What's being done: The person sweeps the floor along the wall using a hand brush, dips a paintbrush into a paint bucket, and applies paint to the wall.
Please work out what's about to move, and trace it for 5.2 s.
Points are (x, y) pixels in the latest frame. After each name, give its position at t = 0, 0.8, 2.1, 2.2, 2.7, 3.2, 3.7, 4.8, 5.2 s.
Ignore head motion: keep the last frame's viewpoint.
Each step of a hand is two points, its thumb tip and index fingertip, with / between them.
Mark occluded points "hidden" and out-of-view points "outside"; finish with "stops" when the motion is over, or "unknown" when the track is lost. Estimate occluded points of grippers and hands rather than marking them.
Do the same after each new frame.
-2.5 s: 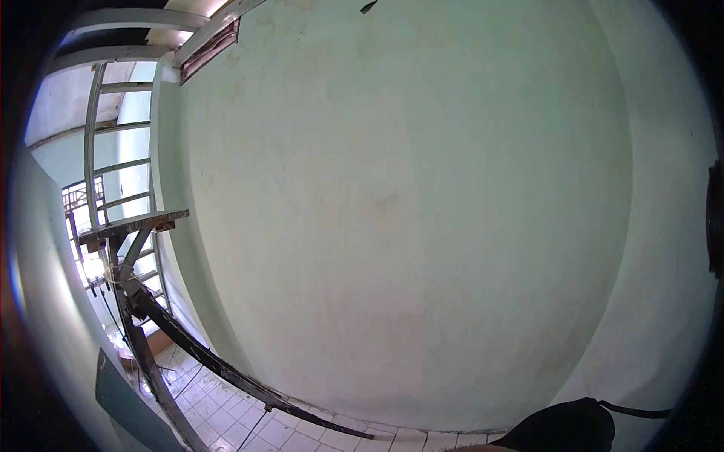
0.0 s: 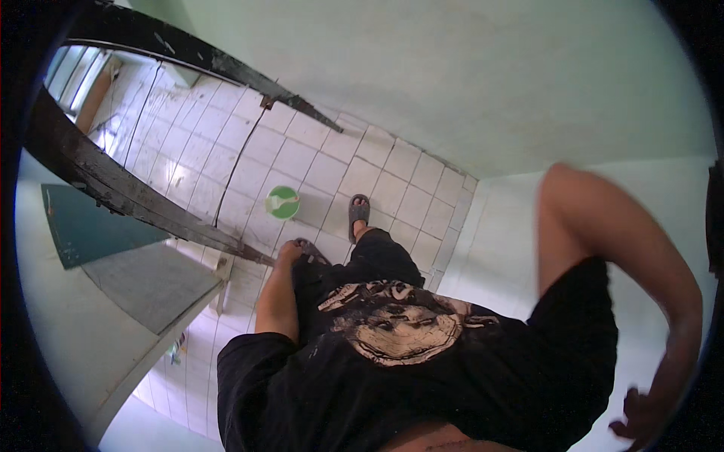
small bucket of green paint: (283, 203) (283, 203) (291, 202) (300, 200) (371, 180) (390, 176) stops
white paintbrush: (283, 202) (281, 195) (331, 191) (341, 188) (396, 178) (405, 177) (398, 170) stops
left hand: (303, 248)/(298, 247) (292, 243)/(291, 243) (284, 219)/(278, 222) (290, 217)/(284, 218) (354, 189)/(349, 188) (371, 184)/(367, 183) stops

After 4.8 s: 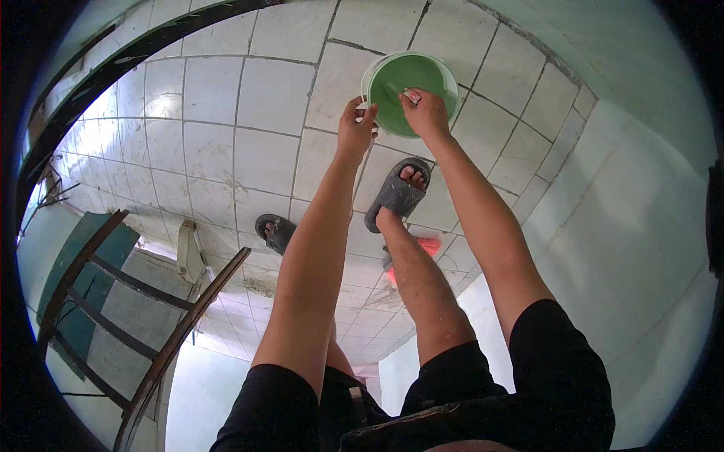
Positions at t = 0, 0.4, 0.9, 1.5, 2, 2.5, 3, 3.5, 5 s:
white paintbrush: (404, 95) (418, 95) (406, 94) (402, 99) (399, 99) (395, 108) (419, 104) (422, 111) hidden
left hand: (377, 105)/(367, 101) (377, 105)/(366, 100) (377, 105)/(363, 99) (375, 105)/(369, 100) (374, 106)/(374, 102) (373, 107)/(374, 103) (330, 168)/(331, 172) (273, 230)/(271, 231) unknown
right hand: (403, 94)/(409, 92) (418, 95)/(421, 96) (403, 95)/(410, 94) (399, 98)/(405, 95) (397, 96)/(404, 96) (396, 107)/(403, 104) (436, 111)/(432, 111) (456, 134)/(448, 129) unknown

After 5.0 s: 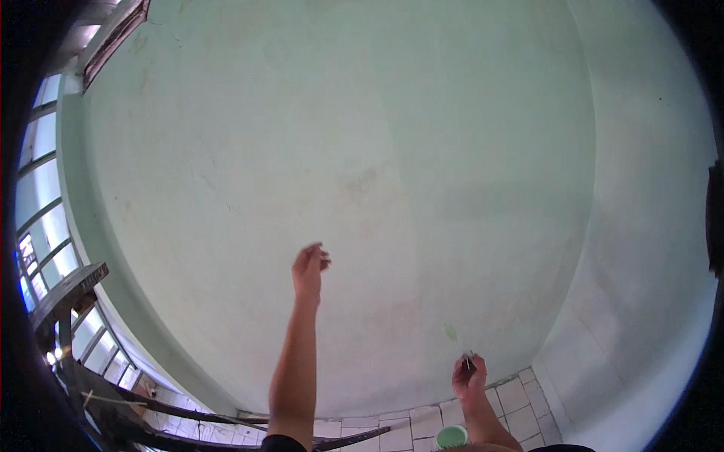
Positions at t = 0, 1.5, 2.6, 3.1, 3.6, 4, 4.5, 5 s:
white paintbrush: (459, 347) (382, 66) hidden (392, 115) (369, 64) (366, 36) (397, 178) (395, 173)
left hand: (317, 251)/(322, 247) (285, 107)/(280, 98) stops
right hand: (477, 353)/(473, 354) (389, 64)/(383, 58) (369, 9)/(370, 0) (400, 116)/(394, 110) (378, 70)/(371, 63) (375, 45)/(370, 37) (409, 177)/(398, 173) (377, 69)/(377, 64)

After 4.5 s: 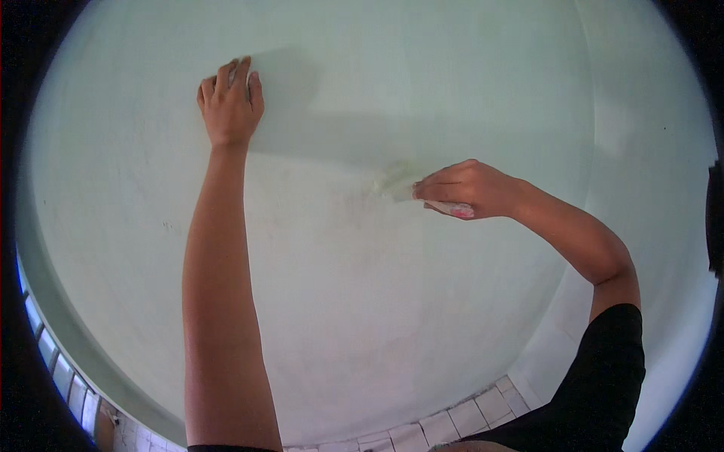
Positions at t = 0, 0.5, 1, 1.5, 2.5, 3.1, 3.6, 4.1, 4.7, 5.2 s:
white paintbrush: (417, 194) (413, 186) (408, 178) (411, 186) (449, 235) (443, 177) (421, 229) (417, 168) (402, 28) (406, 76)
right hand: (434, 193)/(420, 187) (404, 35)/(403, 30) (418, 181)/(409, 172) (429, 202)/(412, 192) (467, 230)/(467, 229) (450, 182)/(453, 188) (432, 217)/(439, 229) (422, 168)/(424, 178) (404, 7)/(408, 16) (407, 59)/(416, 70)

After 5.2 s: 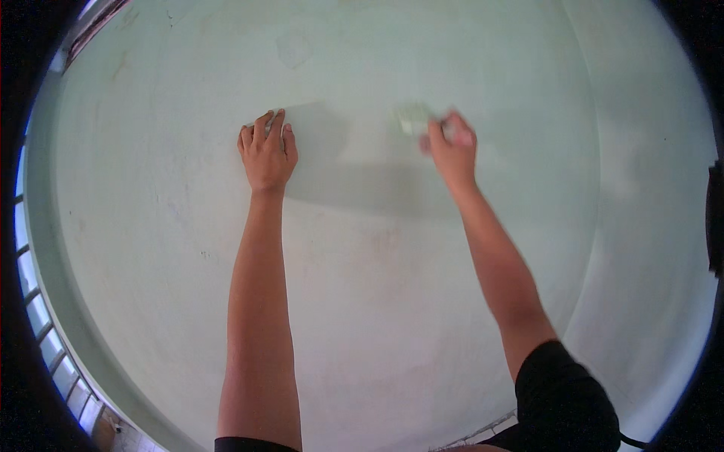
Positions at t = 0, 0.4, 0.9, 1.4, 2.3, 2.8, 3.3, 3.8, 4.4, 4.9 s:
white paintbrush: (430, 124) (401, 20) (421, 110) (435, 215) (440, 302) (438, 273) (436, 243) (441, 291) (430, 202) (428, 212)
left hand: (284, 125)/(282, 110) (275, 131)/(273, 117) (276, 129)/(274, 116) (278, 128)/(275, 114) (276, 121)/(274, 107) (272, 116)/(267, 99) (274, 117)/(269, 99) (273, 112)/(270, 96) (272, 113)/(269, 98) (280, 128)/(272, 113)
right hand: (431, 108)/(439, 118) (410, 15)/(416, 29) (421, 39)/(424, 51) (433, 188)/(444, 200) (444, 284)/(446, 297) (440, 150)/(442, 165) (444, 228)/(447, 237) (445, 284)/(447, 295) (440, 199)/(444, 203) (436, 189)/(437, 194)

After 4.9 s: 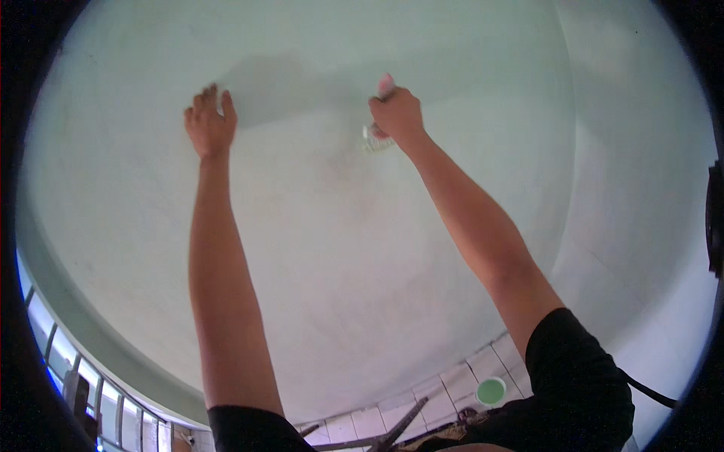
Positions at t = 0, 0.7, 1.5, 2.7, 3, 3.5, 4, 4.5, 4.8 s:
white paintbrush: (378, 122) (415, 261) (507, 369) (507, 379) (494, 390) (484, 395) (488, 392) (482, 400) (484, 397)
left hand: (225, 94)/(215, 85) (265, 195)/(267, 192) (446, 436)/(445, 439) (468, 419)/(467, 419) (469, 409)/(466, 407) (479, 406)/(473, 402) stops
right hand: (379, 100)/(384, 104) (418, 256)/(422, 263) (506, 367)/(510, 370) (510, 379)/(512, 378) (493, 391)/(495, 389) (483, 397)/(484, 394) stops

